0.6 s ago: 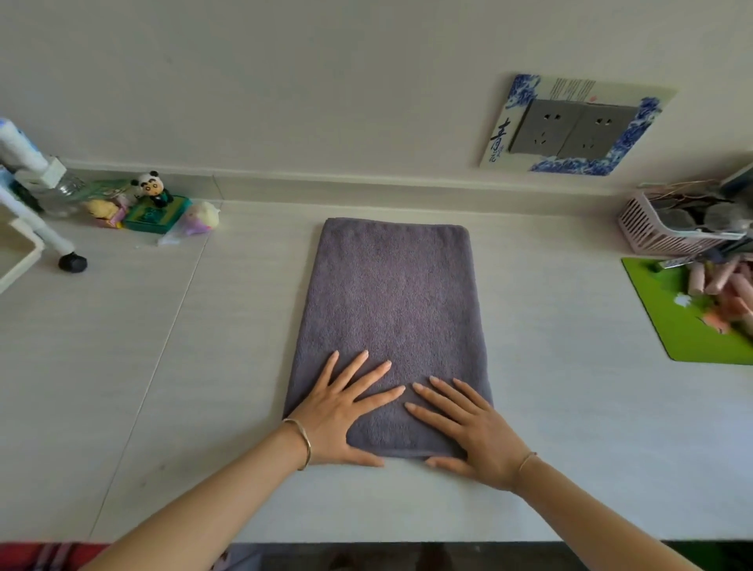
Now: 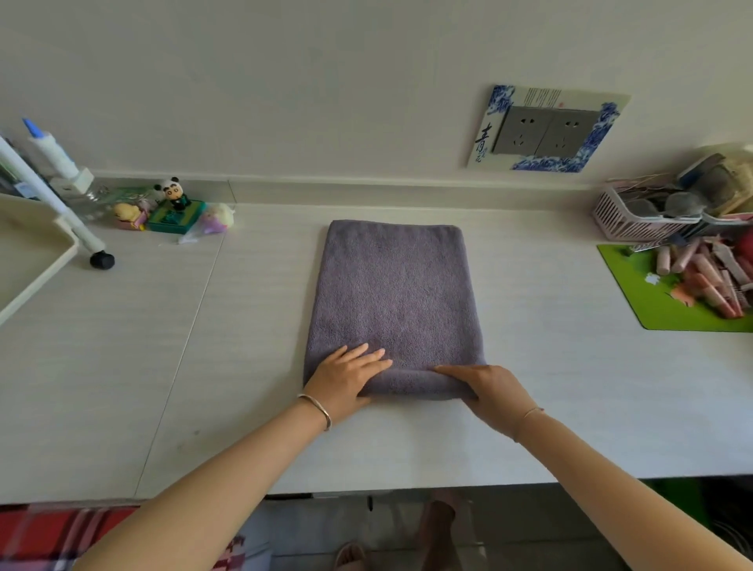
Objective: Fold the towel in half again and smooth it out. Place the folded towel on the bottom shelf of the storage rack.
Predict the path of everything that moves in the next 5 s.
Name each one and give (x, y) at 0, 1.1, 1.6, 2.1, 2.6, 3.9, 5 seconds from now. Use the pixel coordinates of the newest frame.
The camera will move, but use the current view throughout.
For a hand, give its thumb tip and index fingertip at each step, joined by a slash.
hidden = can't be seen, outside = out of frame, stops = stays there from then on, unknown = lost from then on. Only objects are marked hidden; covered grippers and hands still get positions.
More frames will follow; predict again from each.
purple-gray towel: (395, 308) (407, 322) (404, 326) (404, 329) (405, 327) (62, 261) outside
left hand: (362, 413)/(380, 374) (332, 310)/(331, 309) (388, 328)/(375, 309) (377, 323)/(321, 286) (352, 321)/(323, 334) outside outside
right hand: (463, 390)/(435, 367) (485, 329)/(489, 335) (409, 302)/(418, 277) (464, 327)/(498, 311) (458, 311)/(460, 325) (100, 188)/(129, 214) outside

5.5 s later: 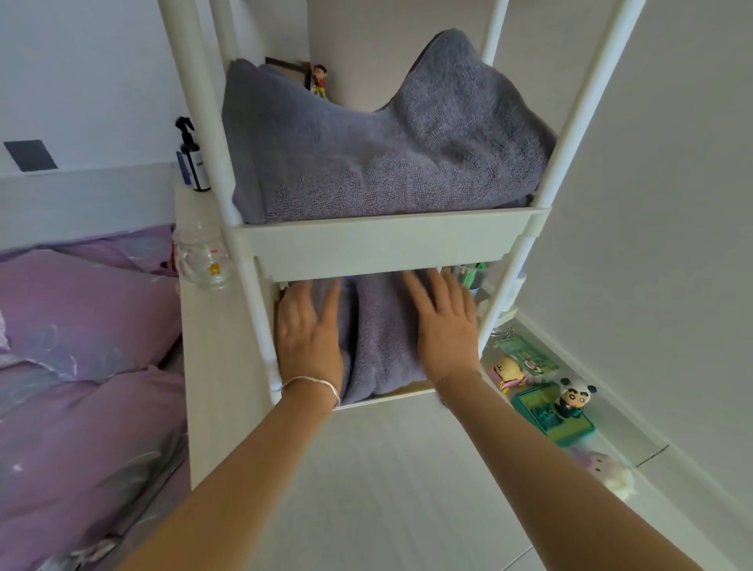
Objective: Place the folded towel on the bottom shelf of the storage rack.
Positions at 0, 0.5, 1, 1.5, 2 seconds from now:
left hand: (319, 326)/(328, 283) (346, 344)/(318, 316) (334, 306)/(337, 275) (348, 313)/(332, 265) (383, 344)/(352, 309)
right hand: (426, 308)/(412, 271) (407, 347)/(415, 325) (382, 292)/(387, 264) (393, 297)/(396, 264) (409, 349)/(421, 331)

